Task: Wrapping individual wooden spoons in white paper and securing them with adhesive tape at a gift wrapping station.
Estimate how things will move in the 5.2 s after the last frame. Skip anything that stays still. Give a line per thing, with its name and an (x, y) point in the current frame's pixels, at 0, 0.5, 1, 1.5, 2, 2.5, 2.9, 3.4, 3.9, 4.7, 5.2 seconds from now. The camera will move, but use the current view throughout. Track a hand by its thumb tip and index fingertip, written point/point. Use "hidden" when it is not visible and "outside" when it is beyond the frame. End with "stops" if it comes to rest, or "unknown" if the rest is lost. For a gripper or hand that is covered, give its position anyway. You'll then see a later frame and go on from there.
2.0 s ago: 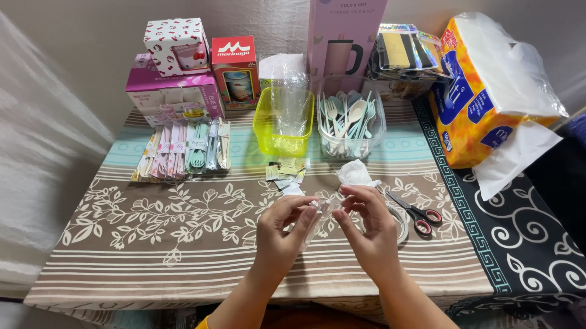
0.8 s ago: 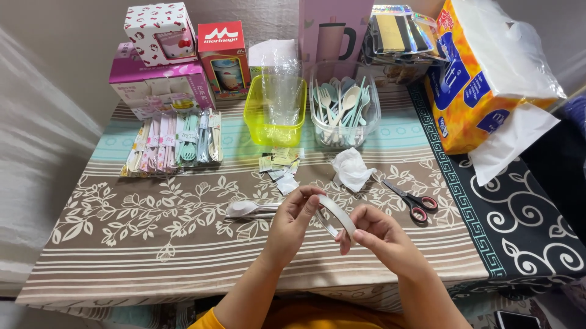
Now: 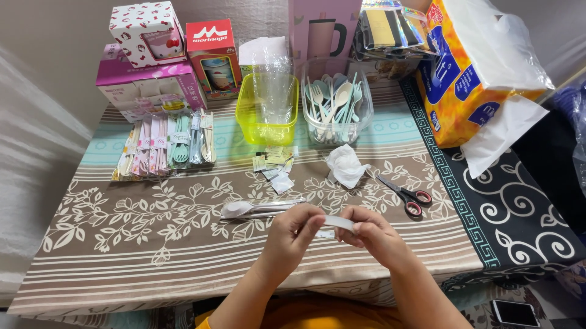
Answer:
roll of adhesive tape: (331, 227) (328, 228) (326, 231) (324, 229) (328, 215) (326, 212) (328, 213) (329, 212) (332, 218) (337, 219) (339, 223)
black and red scissors: (406, 196) (406, 196) (406, 196) (406, 196) (406, 196) (406, 196) (406, 196) (406, 196) (405, 195) (396, 210) (371, 213)
left hand: (324, 218)/(328, 224) (307, 208)/(310, 235) (319, 214)/(313, 235) (320, 212)/(312, 232) (330, 220)/(328, 209) (327, 211)/(326, 212) (325, 207)/(327, 205) (326, 190)/(326, 193) (331, 196)/(329, 195) (339, 201)/(339, 200) (341, 204)/(343, 202)
right hand: (354, 227)/(340, 235) (352, 227)/(345, 236) (338, 228)/(335, 241) (333, 221)/(346, 236) (333, 225)/(321, 223) (330, 227)/(320, 222) (330, 226)/(322, 218) (331, 226)/(320, 218) (414, 202)/(419, 196) (405, 222)/(406, 215) (395, 229)/(396, 208)

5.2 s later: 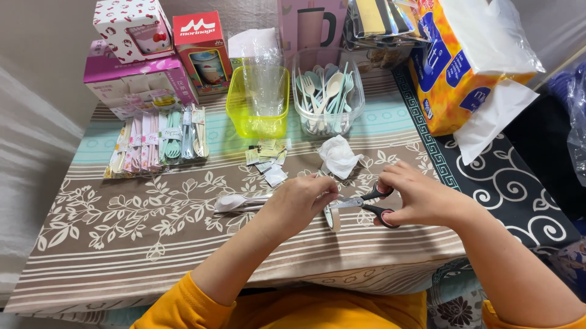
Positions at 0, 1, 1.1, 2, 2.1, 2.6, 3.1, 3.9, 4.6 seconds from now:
pale cutlery set in clear sleeve: (251, 203) (251, 203) (251, 203) (251, 203) (251, 203) (255, 201) (255, 204) (305, 207) (311, 212)
roll of adhesive tape: (331, 215) (326, 202) (326, 202) (380, 175) stops
black and red scissors: (363, 203) (397, 184) (399, 184) stops
left hand: (332, 196)/(334, 193) (323, 179)/(321, 165) (322, 178)/(319, 163) (319, 228)/(294, 208) (320, 229)/(294, 209) (288, 190)/(285, 181) (289, 198)/(291, 189) (301, 181)/(298, 172) (299, 192)/(306, 192)
right hand: (387, 219)/(388, 198) (405, 197)/(415, 184) (407, 203)/(414, 181) (338, 206)/(327, 224) (332, 212)/(320, 226) (361, 185)/(350, 192) (335, 204)/(333, 188) (312, 191)/(324, 147) (329, 193)/(341, 178)

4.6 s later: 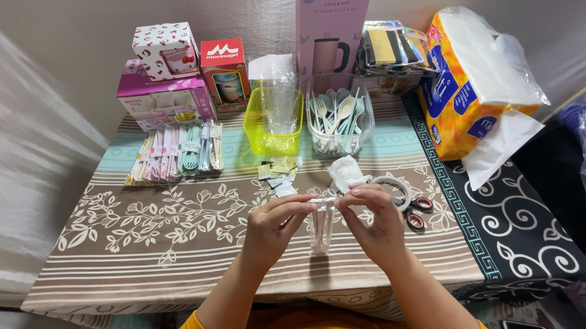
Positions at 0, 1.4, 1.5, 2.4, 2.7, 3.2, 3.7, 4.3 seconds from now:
pale cutlery set in clear sleeve: (321, 225) (321, 225) (321, 225) (331, 234) (332, 235) (331, 235) (332, 236) (325, 194)
left hand: (310, 206)/(317, 206) (314, 209)/(318, 199) (315, 209)/(317, 198) (332, 229)/(333, 216) (333, 232)/(334, 222) (333, 234)/(336, 222) (332, 234)/(335, 223) (314, 190)/(300, 159)
right hand: (338, 209)/(351, 194) (343, 223)/(332, 211) (342, 223)/(332, 210) (346, 219)/(342, 217) (345, 217)/(342, 219) (344, 218)/(344, 224) (344, 215)/(347, 221) (324, 192)/(329, 186)

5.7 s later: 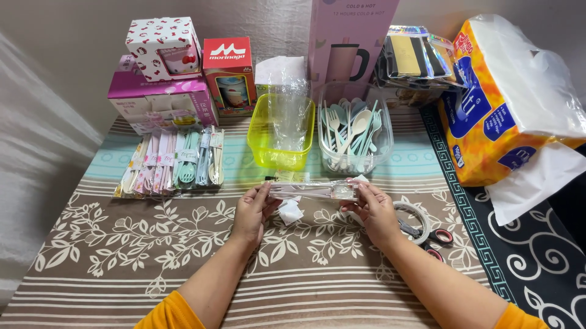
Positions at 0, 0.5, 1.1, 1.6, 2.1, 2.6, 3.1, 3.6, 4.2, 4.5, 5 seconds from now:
right hand: (361, 186)/(350, 182) (362, 188)/(351, 180) (354, 192)/(352, 185) (360, 191)/(357, 178) (355, 191)/(357, 177) (358, 189)/(358, 182) (367, 183)/(359, 174) (359, 188)/(357, 178) (359, 187)/(357, 178) (360, 186)/(359, 177) (363, 185)/(363, 173)

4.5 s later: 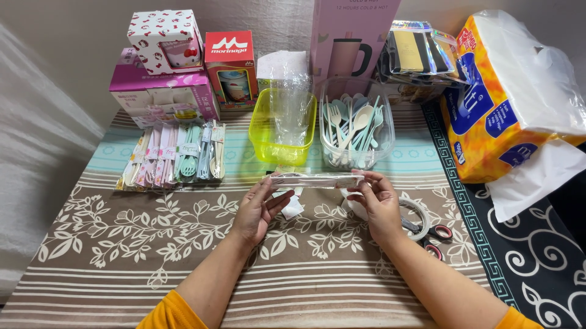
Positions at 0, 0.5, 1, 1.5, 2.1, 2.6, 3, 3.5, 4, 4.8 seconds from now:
pale cutlery set in clear sleeve: (316, 181) (318, 181) (315, 181) (317, 184) (318, 186) (308, 181) (296, 190) (301, 189) (322, 195) (236, 133)
left hand: (269, 180)/(276, 176) (274, 187)/(275, 173) (269, 183)/(273, 174) (270, 185)/(277, 171) (275, 185)/(281, 177) (259, 177)/(266, 171) (271, 187)/(268, 166) (289, 194)/(274, 168) (296, 199)/(302, 193) (223, 166)/(223, 158)
right hand: (360, 181)/(360, 173) (364, 181)/(364, 169) (359, 182)/(359, 174) (369, 177)/(365, 167) (362, 181)/(363, 168) (355, 186)/(353, 175) (322, 226)/(316, 206) (324, 225)/(315, 209) (364, 181)/(365, 170) (370, 180)/(368, 169)

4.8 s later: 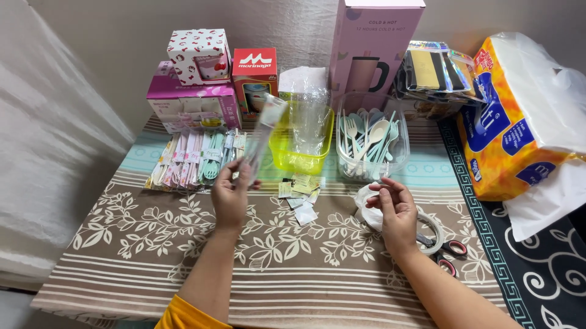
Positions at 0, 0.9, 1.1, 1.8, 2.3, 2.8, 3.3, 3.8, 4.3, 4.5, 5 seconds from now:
pale cutlery set in clear sleeve: (259, 140) (218, 154) (217, 153) stops
small pile of paper labels: (299, 196) (299, 196) (299, 196) (299, 196) (305, 200) (305, 198) (308, 194) (309, 187) (296, 192) stops
cream-colored spoon: (375, 137) (375, 137) (375, 137) (375, 137) (375, 137) (375, 137) (375, 137) (375, 137) (375, 137) (377, 134) (374, 115)
left hand: (246, 169)/(246, 162) (218, 170)/(223, 160) (209, 169)/(214, 164) (256, 179)/(246, 164) (315, 215)/(314, 189) (318, 219)/(306, 188) (322, 207)/(317, 181) (313, 198)/(317, 187) (340, 238)/(337, 214) (343, 242)/(349, 235) (335, 237)/(339, 235)
right hand: (384, 190)/(383, 179) (380, 190)/(375, 181) (379, 190)/(374, 183) (376, 192)/(372, 184) (348, 206)/(347, 212) (341, 218)/(338, 216) (338, 217)/(336, 216) (338, 218)/(336, 218) (365, 183)/(363, 179) (381, 141)/(377, 142) (376, 125)/(374, 137)

